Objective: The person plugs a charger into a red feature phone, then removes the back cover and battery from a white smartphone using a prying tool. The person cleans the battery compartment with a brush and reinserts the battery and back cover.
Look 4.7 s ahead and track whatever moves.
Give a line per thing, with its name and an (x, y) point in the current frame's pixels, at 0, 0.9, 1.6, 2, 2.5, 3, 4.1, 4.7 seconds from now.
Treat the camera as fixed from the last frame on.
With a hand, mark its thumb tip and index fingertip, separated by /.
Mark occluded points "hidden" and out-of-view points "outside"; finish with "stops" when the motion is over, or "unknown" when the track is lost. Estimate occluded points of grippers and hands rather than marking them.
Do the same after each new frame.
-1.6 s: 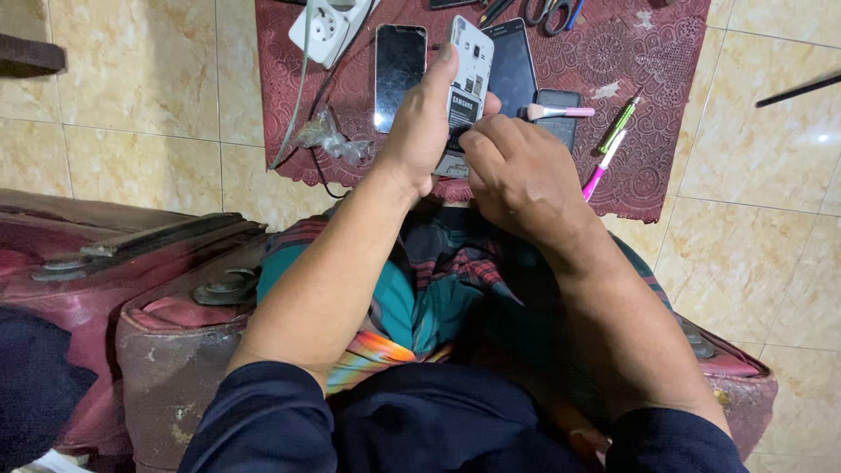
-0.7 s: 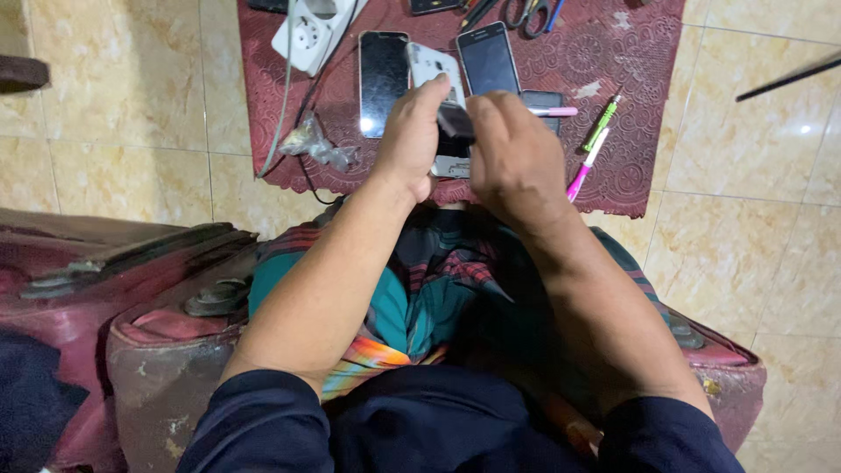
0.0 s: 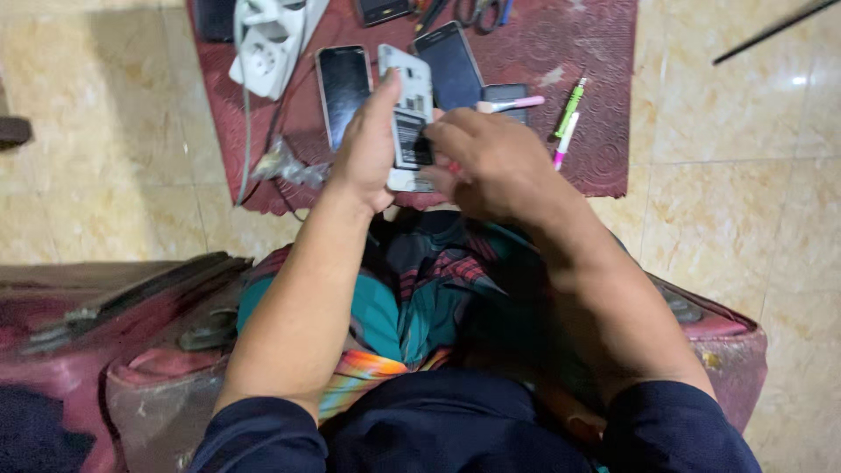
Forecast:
white smartphone: (411, 116) (404, 115) (384, 96) (370, 91) (399, 104) (411, 108) (409, 110) (427, 127)
Samsung phone battery: (413, 142) (584, 48) (543, 65) stops
pink-handled makeup brush: (510, 104) (510, 104) (510, 108) (449, 106) (437, 139) (433, 168) (462, 108) (482, 73)
left hand: (389, 72)/(430, 92) (379, 69)/(425, 97) (344, 48)/(413, 75) (315, 43)/(409, 67) (357, 58)/(421, 75) (371, 69)/(439, 86) (363, 69)/(439, 82) (379, 72)/(463, 94)
right hand: (431, 179)/(429, 133) (566, 52)/(556, 60) (530, 113)/(523, 98) (475, 125)/(470, 117) (462, 148)/(450, 136) (434, 181)/(424, 164) (477, 111)/(474, 101) (493, 81)/(487, 76)

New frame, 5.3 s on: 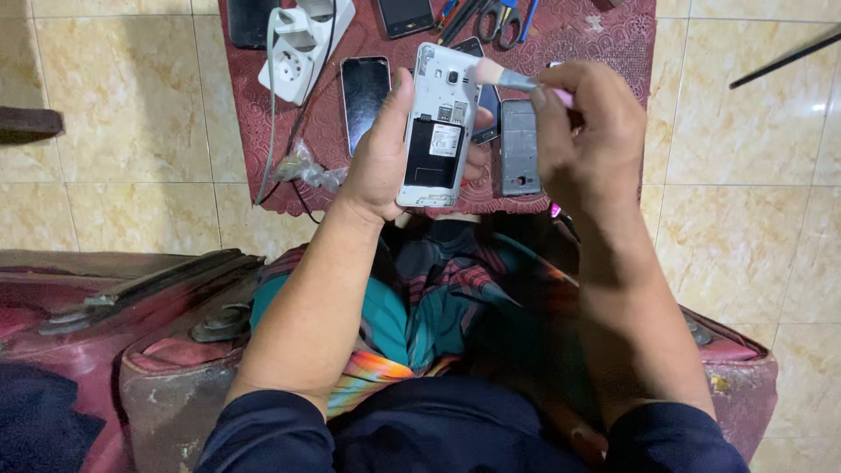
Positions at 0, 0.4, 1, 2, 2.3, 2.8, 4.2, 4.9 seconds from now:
pink-handled makeup brush: (526, 84) (512, 100) (474, 138) (461, 131) (449, 162) (458, 175) (461, 119) (457, 120)
left hand: (396, 75)/(473, 84) (385, 73)/(467, 93) (380, 71)/(450, 82) (399, 86)/(466, 98) (385, 72)/(453, 86) (388, 77)/(458, 101) (406, 83)/(470, 94) (388, 76)/(458, 93)
right hand: (546, 82)/(544, 86) (538, 103)/(531, 103) (487, 143)/(487, 143) (479, 131)/(476, 125) (466, 168)/(457, 160) (470, 175)/(466, 173) (482, 125)/(478, 117) (479, 130)/(478, 117)

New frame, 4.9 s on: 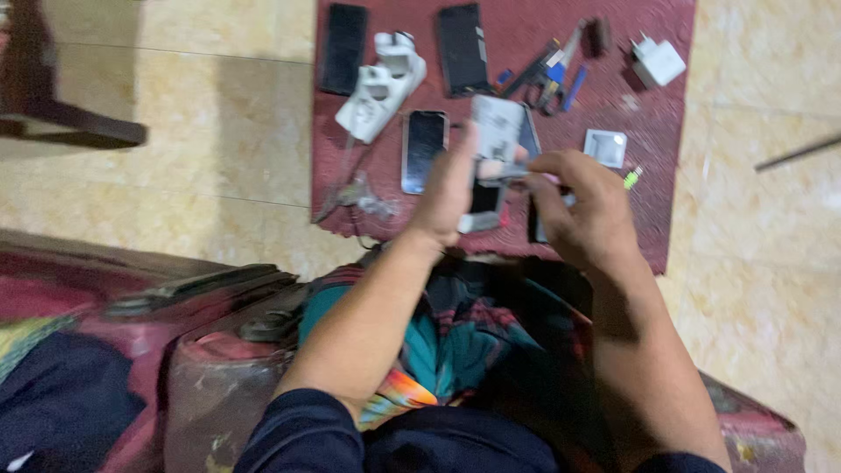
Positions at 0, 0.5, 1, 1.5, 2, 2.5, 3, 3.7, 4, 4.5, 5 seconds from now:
white smartphone: (490, 162) (501, 163) (500, 156) (485, 147) (478, 142) (490, 160) (491, 169) (515, 195) (510, 191) (501, 186) (510, 195)
pink-handled makeup brush: (518, 169) (529, 169) (552, 165) (544, 200) (517, 194) (507, 184) (524, 190) (571, 144) (581, 140) (550, 161) (566, 151)
left hand: (464, 127)/(518, 148) (470, 131)/(522, 134) (460, 120)/(521, 109) (437, 102)/(518, 103) (425, 104)/(506, 103) (449, 117)/(520, 125) (453, 129)/(514, 132) (490, 148)/(548, 159) (487, 148)/(541, 159) (473, 142)/(531, 146) (485, 151)/(537, 165)
right hand: (535, 180)/(536, 169) (541, 171)/(544, 160) (558, 174)/(559, 166) (566, 201)/(561, 190) (537, 197)/(533, 188) (524, 193)/(524, 180) (540, 201)/(539, 186) (583, 158)/(587, 145) (593, 154)/(597, 143) (564, 175)/(565, 163) (585, 161)/(585, 148)

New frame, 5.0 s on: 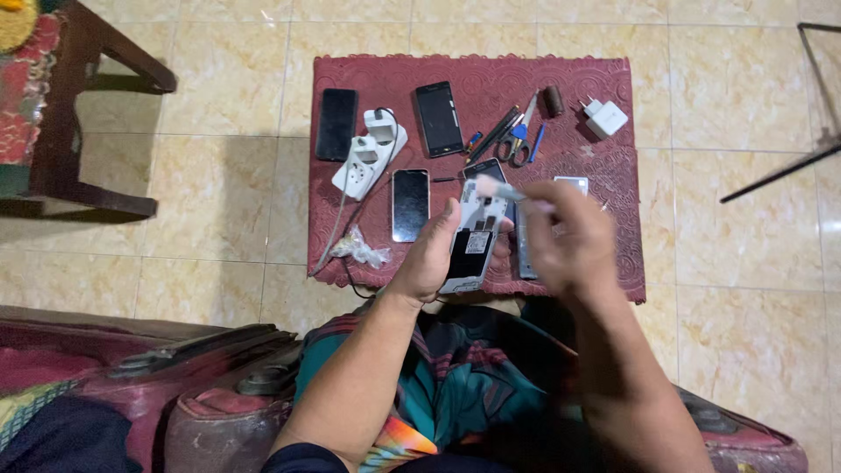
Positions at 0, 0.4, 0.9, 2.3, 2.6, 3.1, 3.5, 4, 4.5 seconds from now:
white smartphone: (474, 236) (459, 229) (456, 226) (454, 215) (464, 216) (464, 220) (457, 212) (463, 217) (455, 217)
pink-handled makeup brush: (513, 194) (560, 185) (478, 248) (465, 259) (474, 248) (492, 228) (472, 251) (490, 218) (467, 234)
left hand: (446, 202)/(496, 209) (419, 189)/(485, 200) (416, 188)/(476, 191) (419, 190)/(473, 195) (431, 188)/(485, 197) (434, 190)/(479, 186) (428, 184)/(478, 190) (432, 188)/(477, 186) (420, 192)/(470, 185)
right hand: (530, 200)/(527, 190) (573, 188)/(569, 181) (498, 252)/(490, 238) (481, 264)/(475, 250) (486, 250)/(483, 244) (509, 232)/(507, 221) (487, 256)/(483, 244) (506, 226)/(503, 213) (487, 239)/(487, 230)

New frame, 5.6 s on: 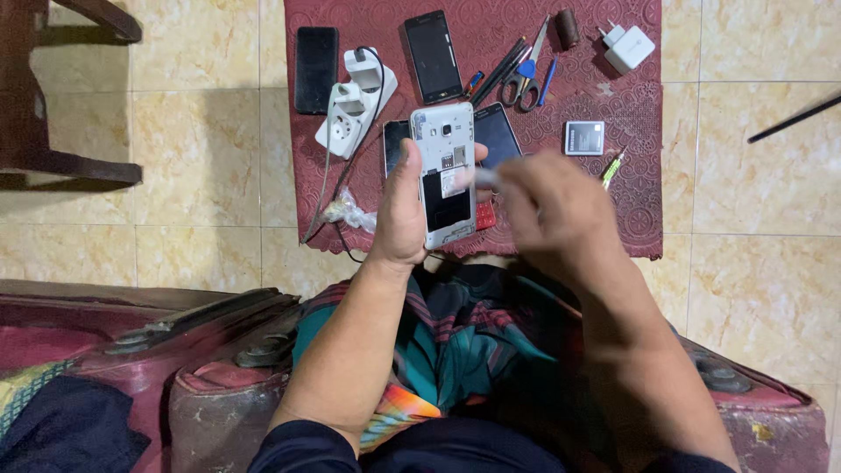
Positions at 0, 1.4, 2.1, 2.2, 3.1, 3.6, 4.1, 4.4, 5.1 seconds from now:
white smartphone: (445, 175) (477, 187) (463, 178) (464, 179) (464, 179) (472, 191) (480, 218) (476, 225) (439, 199)
pink-handled makeup brush: (489, 179) (516, 153) (486, 208) (483, 211) (534, 160) (492, 189) (517, 180) (539, 142) (501, 204)
left hand: (400, 145)/(465, 135) (451, 155)/(498, 158) (434, 141)/(488, 145) (437, 146)/(484, 143) (441, 151)/(453, 134) (440, 151)/(480, 142) (434, 147)/(505, 167) (440, 158)/(508, 177) (381, 139)/(459, 152)
right hand: (511, 183)/(508, 174) (535, 159)/(533, 147) (500, 219)/(492, 206) (501, 211)/(494, 198) (547, 161)/(549, 152) (507, 192)/(504, 178) (523, 179)/(518, 165) (547, 157)/(545, 146) (523, 210)/(515, 201)

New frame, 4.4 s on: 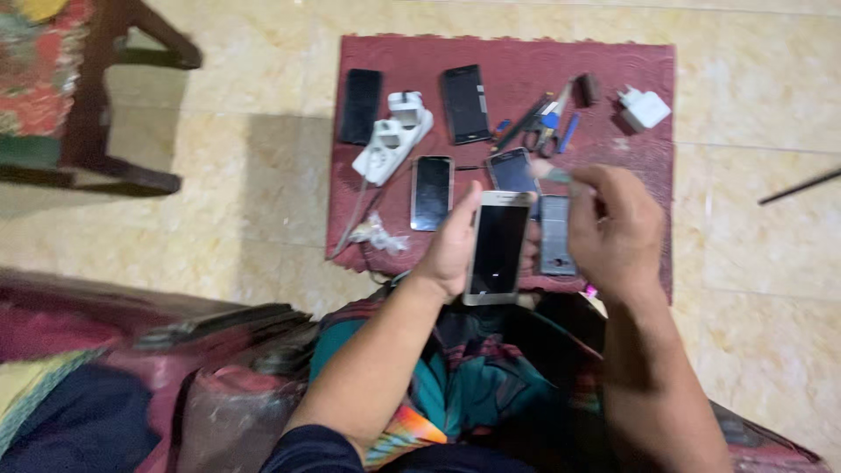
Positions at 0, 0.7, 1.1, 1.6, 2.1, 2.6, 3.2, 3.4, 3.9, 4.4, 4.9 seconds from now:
white smartphone: (498, 247) (468, 220) (459, 210) (463, 212) (494, 251) (484, 242) (481, 217) (481, 210) (485, 218) (478, 223) (448, 205)
pink-handled makeup brush: (562, 176) (524, 228) (498, 248) (489, 251) (509, 218) (562, 192) (544, 201) (528, 212) (502, 228) (517, 227) (575, 193)
left hand: (471, 185)/(530, 207) (422, 163)/(489, 181) (405, 157)/(484, 181) (413, 159)/(487, 184) (469, 191)/(522, 208) (454, 184)/(510, 208) (457, 182)/(484, 179) (451, 182)/(480, 174) (453, 186)/(488, 174) (442, 179)/(479, 167) (422, 176)/(451, 166)
right hand: (569, 189)/(568, 180) (544, 235)/(537, 227) (516, 252)/(509, 240) (505, 253)/(500, 243) (520, 226)/(520, 216) (572, 192)/(574, 187) (560, 207)/(551, 197) (540, 216)/(540, 206) (507, 232)/(506, 222) (527, 222)/(525, 219) (581, 199)/(575, 188)

